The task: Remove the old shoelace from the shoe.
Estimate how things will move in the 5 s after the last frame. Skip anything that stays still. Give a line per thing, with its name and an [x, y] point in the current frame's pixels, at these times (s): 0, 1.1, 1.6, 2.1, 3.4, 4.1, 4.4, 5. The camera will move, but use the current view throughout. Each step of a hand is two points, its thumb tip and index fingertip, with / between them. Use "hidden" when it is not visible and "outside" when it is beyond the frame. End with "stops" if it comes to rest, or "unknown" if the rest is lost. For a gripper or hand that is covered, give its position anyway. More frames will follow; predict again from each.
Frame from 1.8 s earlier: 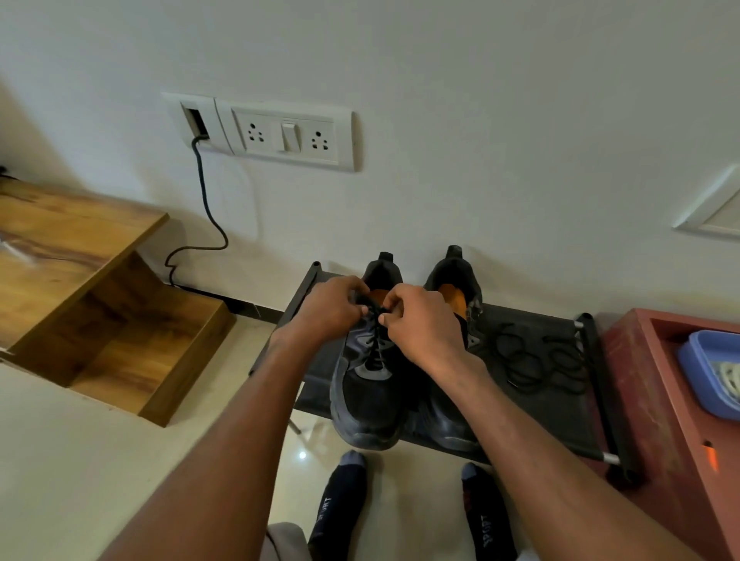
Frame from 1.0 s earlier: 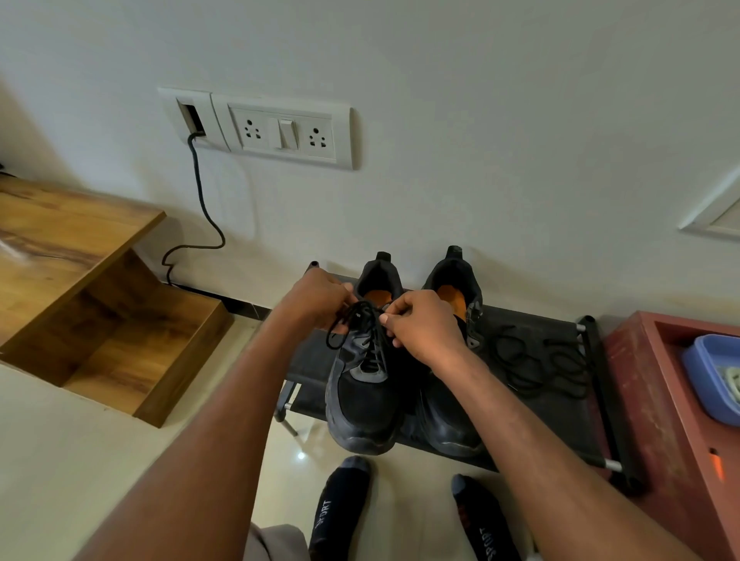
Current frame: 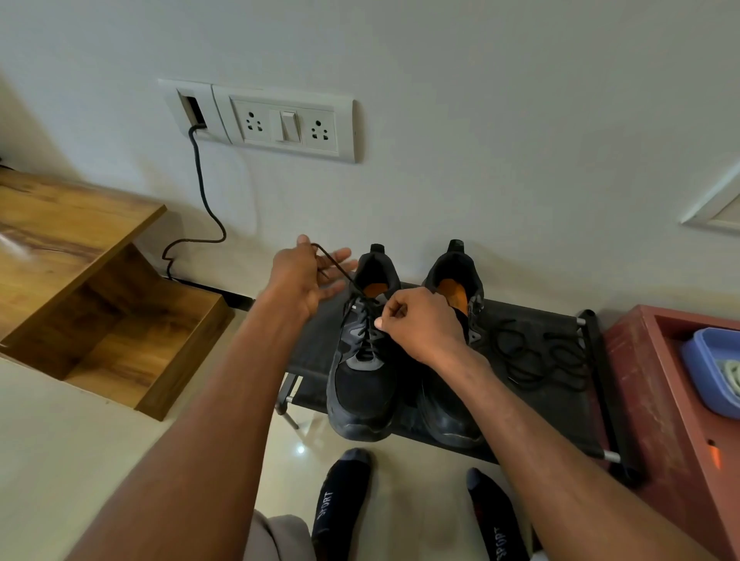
black shoelace: [358, 296] [357, 283] [369, 308] [377, 313] [373, 312] [376, 297] [355, 307] [393, 311]
left hand: [299, 242]/[318, 243] [305, 199]/[321, 218] [346, 280]/[361, 287] [366, 286]/[377, 292] [370, 289]/[370, 291] [360, 193]/[360, 210] [304, 222]/[303, 233] [385, 313]/[386, 299]
right hand: [377, 318]/[386, 324] [399, 295]/[381, 286] [397, 287]/[390, 287] [466, 286]/[468, 267] [372, 336]/[388, 288] [376, 336]/[393, 286] [371, 317]/[381, 304] [488, 300]/[501, 285]

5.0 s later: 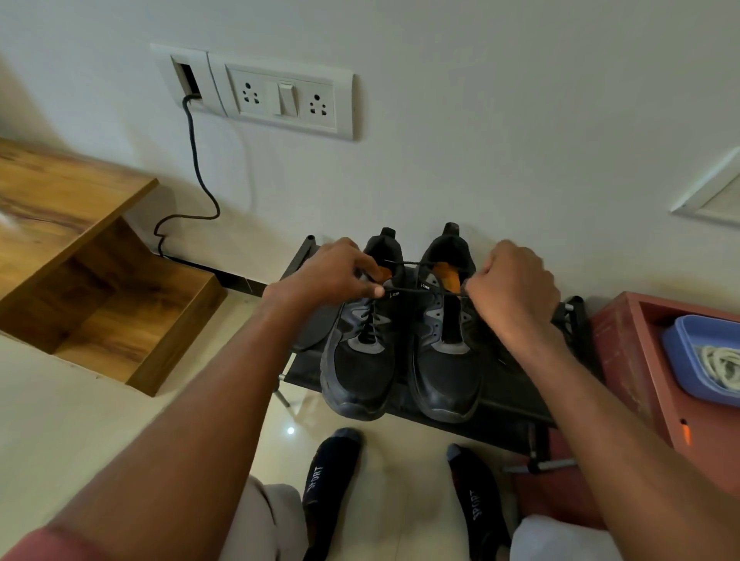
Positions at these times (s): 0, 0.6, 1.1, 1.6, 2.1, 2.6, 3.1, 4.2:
black shoelace: [387, 290] [370, 297] [373, 293] [376, 289] [370, 276] [373, 301] [373, 306] [367, 299]
left hand: [379, 292]/[380, 279] [373, 292]/[368, 285] [371, 253]/[366, 268] [382, 237]/[376, 249] [361, 189]/[360, 212] [389, 255]/[363, 260] [380, 289]/[361, 283] [367, 327]/[373, 281]
right hand: [480, 282]/[493, 268] [357, 335]/[384, 268] [363, 335]/[393, 268] [364, 336]/[393, 267] [362, 336]/[391, 266] [359, 338]/[389, 268] [358, 337]/[388, 269] [379, 282]/[375, 283]

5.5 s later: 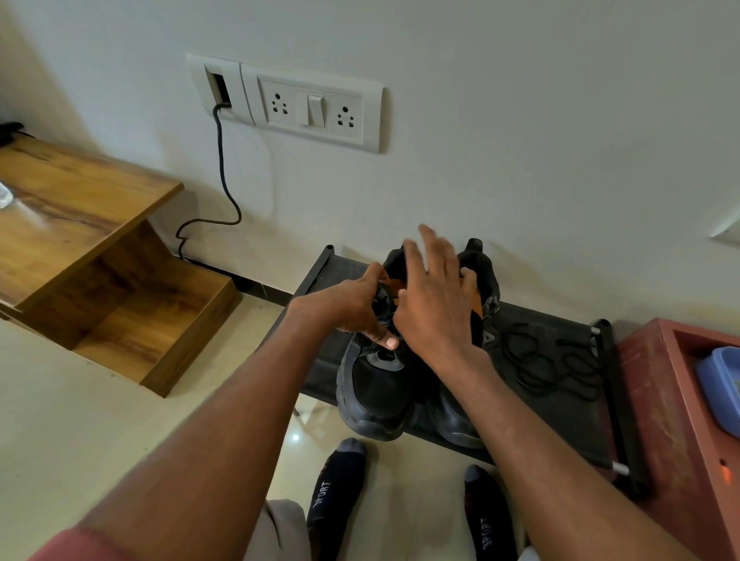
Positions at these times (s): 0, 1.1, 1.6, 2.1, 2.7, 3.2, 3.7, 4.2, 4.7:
black shoelace: [386, 315] [404, 316] [389, 324] [388, 332] [393, 326] [392, 315] [387, 300] [400, 301] [392, 327]
left hand: [393, 350]/[386, 284] [392, 347]/[395, 290] [402, 321]/[394, 315] [406, 318]/[394, 309] [403, 296]/[385, 304] [395, 256]/[386, 263] [384, 223]/[378, 235] [405, 205]/[395, 220] [392, 289]/[386, 290]
right hand: [404, 297]/[409, 252] [480, 233]/[459, 253] [378, 343]/[403, 280] [376, 357]/[403, 284] stops

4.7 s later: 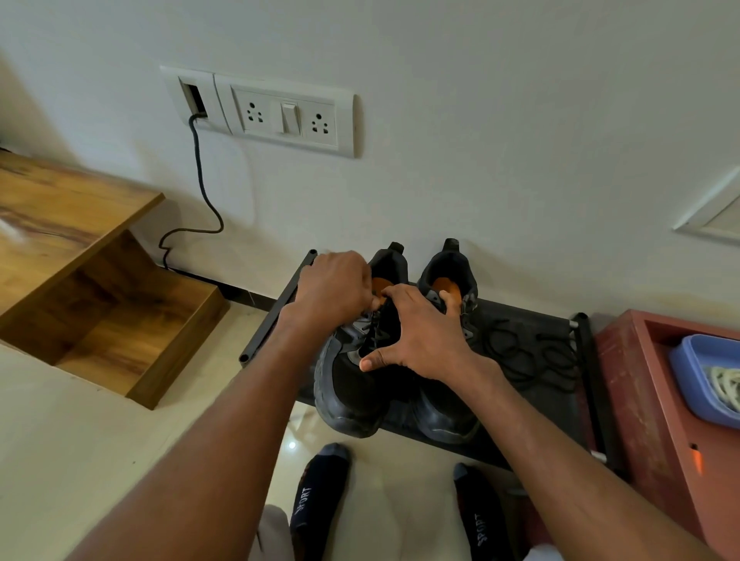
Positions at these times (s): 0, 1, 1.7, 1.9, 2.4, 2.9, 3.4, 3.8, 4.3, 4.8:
black shoelace: [372, 329] [371, 315] [372, 317] [374, 316] [370, 318] [371, 320] [370, 314] [374, 311] stops
black and grey sneaker: [361, 350] [370, 345] [367, 347] [367, 346] [370, 343] stops
left hand: [371, 291]/[365, 291] [349, 260]/[343, 262] [373, 354]/[374, 288] [371, 351]/[368, 287] [369, 347]/[364, 287] [370, 348]/[363, 286] [373, 346]/[361, 286] [374, 346]/[362, 287] [373, 345]/[364, 284] [376, 350]/[366, 286]
right hand: [355, 359]/[383, 284] [366, 358]/[390, 286] [379, 302]/[371, 300] [380, 299]/[373, 291] [375, 312]/[373, 293] [373, 307]/[371, 290] [370, 282]/[376, 269] [395, 266]/[383, 265] [390, 294]/[388, 295] [389, 294]/[393, 288]

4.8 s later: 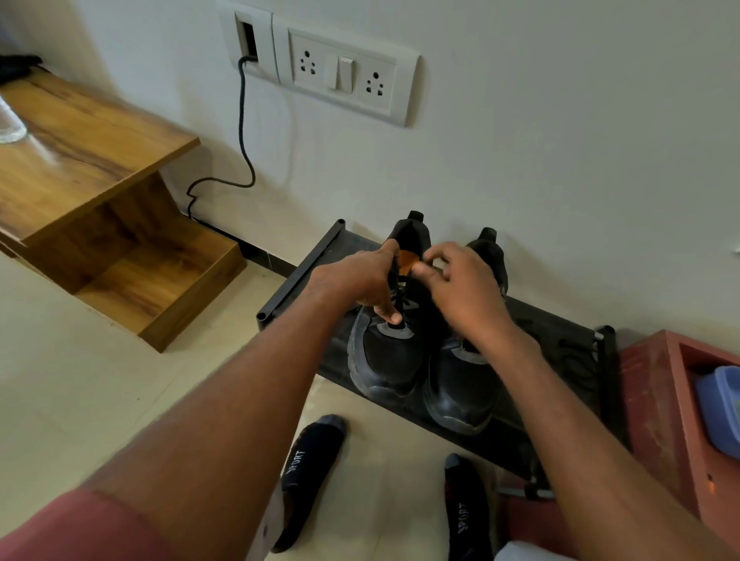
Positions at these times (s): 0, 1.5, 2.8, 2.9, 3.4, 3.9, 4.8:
black shoelace: [402, 295] [398, 305] [398, 309] [401, 304] [402, 300] [401, 293] [403, 286]
left hand: [397, 329]/[395, 263] [408, 298]/[402, 286] [409, 290]/[400, 286] [410, 281]/[396, 282] [403, 289]/[409, 279] [416, 265]/[398, 266] [417, 233]/[406, 252]
right hand: [420, 274]/[424, 269] [393, 338]/[419, 257] [393, 344]/[425, 254] stops

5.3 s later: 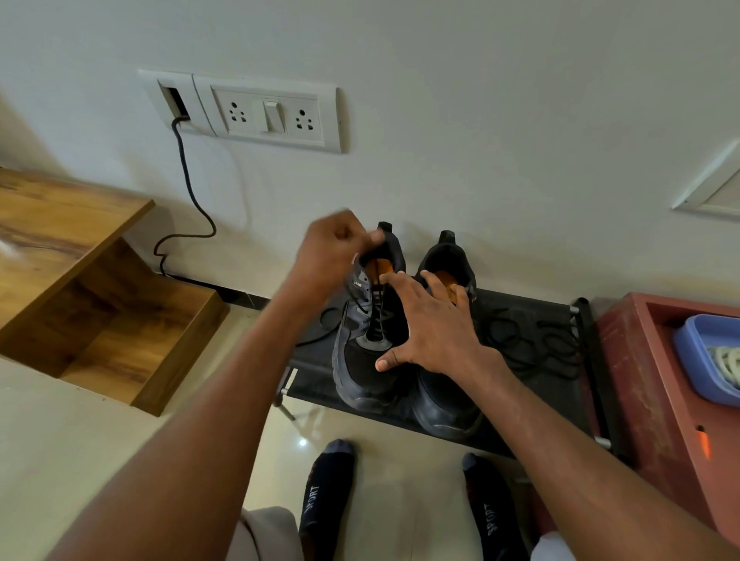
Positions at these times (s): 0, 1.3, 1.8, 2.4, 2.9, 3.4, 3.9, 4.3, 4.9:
black shoelace: [365, 305] [361, 303] [337, 316] [376, 314] [377, 299] [375, 303] [375, 302] [372, 303] [379, 298]
left hand: [379, 227]/[362, 245] [345, 243]/[332, 251] [317, 261]/[313, 272] [369, 355]/[370, 281] [365, 353]/[363, 276] stops
right hand: [372, 365]/[386, 271] [372, 362]/[388, 272] [373, 359]/[385, 276] [387, 297]/[386, 294] [387, 283]/[384, 274] [381, 280]/[380, 264] [382, 265]/[391, 258] [386, 270]/[379, 272] [393, 261]/[389, 271]

